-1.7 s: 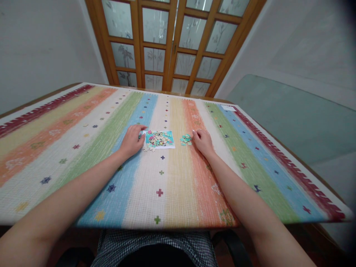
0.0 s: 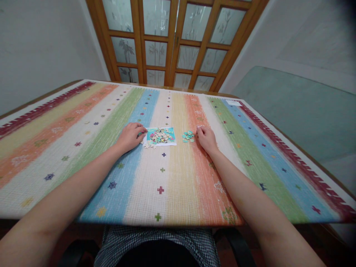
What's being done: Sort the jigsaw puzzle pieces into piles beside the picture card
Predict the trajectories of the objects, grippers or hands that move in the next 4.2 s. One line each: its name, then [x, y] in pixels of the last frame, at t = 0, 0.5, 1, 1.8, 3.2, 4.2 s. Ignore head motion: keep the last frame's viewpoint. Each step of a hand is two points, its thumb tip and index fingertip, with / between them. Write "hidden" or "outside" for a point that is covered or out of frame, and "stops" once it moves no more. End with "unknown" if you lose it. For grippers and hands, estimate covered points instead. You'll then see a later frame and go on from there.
small teal jigsaw piece: hidden hidden [149, 128] [167, 138] hidden hidden
left hand: [145, 134]/[147, 132] [148, 132]/[146, 133] [151, 127]/[149, 131] [163, 142]/[167, 137] [154, 128]/[156, 127] [160, 124]/[160, 126]
right hand: [198, 127]/[198, 135] [197, 127]/[199, 135] [198, 126]/[198, 134] [167, 138]/[167, 143] [169, 140]/[171, 147] [169, 139]/[170, 146]

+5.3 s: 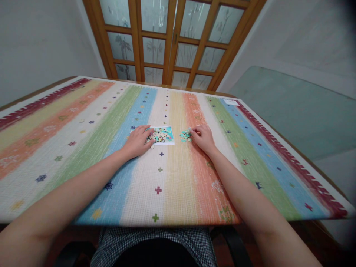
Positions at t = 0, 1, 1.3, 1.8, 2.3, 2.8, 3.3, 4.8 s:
small teal jigsaw piece: hidden hidden hidden [152, 137] [155, 134] [164, 139] [190, 132] hidden
left hand: [154, 140]/[154, 130] [148, 135]/[152, 131] [154, 143]/[154, 136] [152, 139]/[152, 136] [154, 134]/[154, 137] [161, 139]/[161, 141] [146, 129]/[148, 132] [150, 140]/[151, 138]
right hand: [191, 131]/[190, 134] [194, 130]/[196, 134] [192, 131]/[194, 135] [190, 131]/[192, 136] [181, 134]/[181, 138] [165, 141]/[166, 146] [191, 131]/[190, 135] [193, 131]/[192, 134]

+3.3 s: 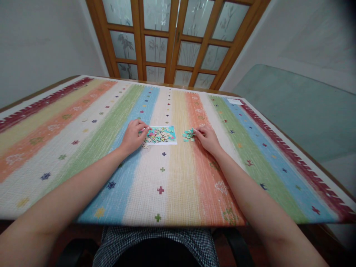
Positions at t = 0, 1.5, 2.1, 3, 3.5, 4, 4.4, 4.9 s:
small teal jigsaw piece: hidden hidden [153, 138] [152, 133] [166, 139] [176, 134] [190, 133] [189, 134]
left hand: [149, 128]/[150, 131] [152, 139]/[153, 137] [152, 138]/[152, 138] [153, 133]/[151, 135] [163, 139]/[163, 141] [156, 134]/[159, 133] [144, 127]/[147, 126] [145, 128]/[148, 127]
right hand: [194, 130]/[193, 134] [196, 130]/[195, 133] [196, 130]/[195, 134] [196, 129]/[195, 133] [167, 142]/[167, 147] [179, 134]/[179, 137] [190, 132]/[191, 135] [190, 133]/[192, 136]

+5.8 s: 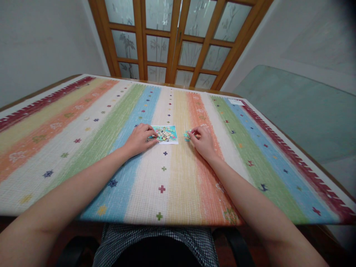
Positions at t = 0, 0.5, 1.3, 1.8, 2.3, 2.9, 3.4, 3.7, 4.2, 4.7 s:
small teal jigsaw piece: hidden hidden hidden hidden hidden [157, 137] [167, 144] [172, 139] [198, 132] hidden
left hand: [158, 140]/[157, 138] [159, 142]/[158, 140] [158, 143]/[157, 140] [158, 143]/[157, 138] [157, 144]/[155, 140] [158, 138]/[155, 139] [165, 146]/[161, 147] [163, 142]/[161, 138] unknown
right hand: [189, 133]/[192, 135] [188, 133]/[191, 136] [188, 134]/[191, 136] [188, 133]/[190, 136] [188, 134]/[190, 136] [187, 133]/[189, 136] [168, 142]/[169, 151] [171, 139]/[174, 147] [200, 129]/[198, 135] [194, 133]/[195, 138]

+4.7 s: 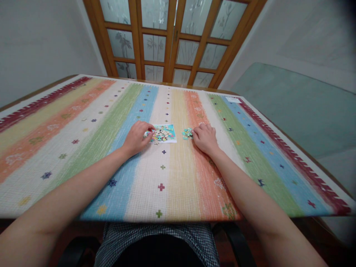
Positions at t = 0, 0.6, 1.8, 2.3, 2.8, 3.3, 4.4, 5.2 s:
small teal jigsaw piece: hidden hidden hidden hidden [159, 138] [161, 137] [190, 131] hidden
left hand: [153, 133]/[154, 131] [148, 131]/[152, 129] [151, 141]/[151, 135] [159, 140]/[159, 137] [158, 140]/[160, 137] [161, 138]/[160, 139] [153, 131]/[155, 128] [148, 133]/[150, 130]
right hand: [192, 132]/[193, 137] [194, 129]/[195, 134] [184, 134]/[186, 139] [183, 135]/[185, 139] [181, 136]/[183, 140] [173, 139]/[171, 139] [191, 131]/[190, 133] [194, 129]/[196, 133]

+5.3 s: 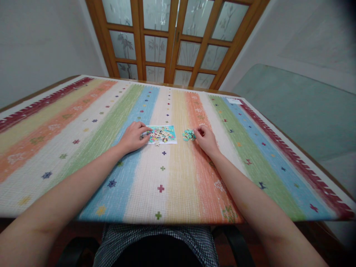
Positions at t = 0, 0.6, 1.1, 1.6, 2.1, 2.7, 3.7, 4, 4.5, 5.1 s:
small teal jigsaw piece: hidden hidden hidden hidden hidden [144, 136] [159, 137] [165, 143] [192, 128] hidden
left hand: [150, 136]/[152, 132] [148, 137]/[151, 135] [147, 137]/[149, 135] [139, 137]/[143, 135] [141, 140]/[147, 137] [143, 138]/[146, 135] [158, 137]/[156, 139] [163, 144]/[164, 145] [145, 128]/[148, 126] [145, 129]/[149, 127]
right hand: [194, 130]/[197, 134] [194, 131]/[196, 134] [194, 131]/[196, 135] [193, 131]/[195, 134] [193, 131]/[195, 135] [193, 131]/[195, 134] [178, 136]/[179, 138] [166, 144]/[166, 147] [193, 128]/[194, 133] [194, 129]/[197, 134]

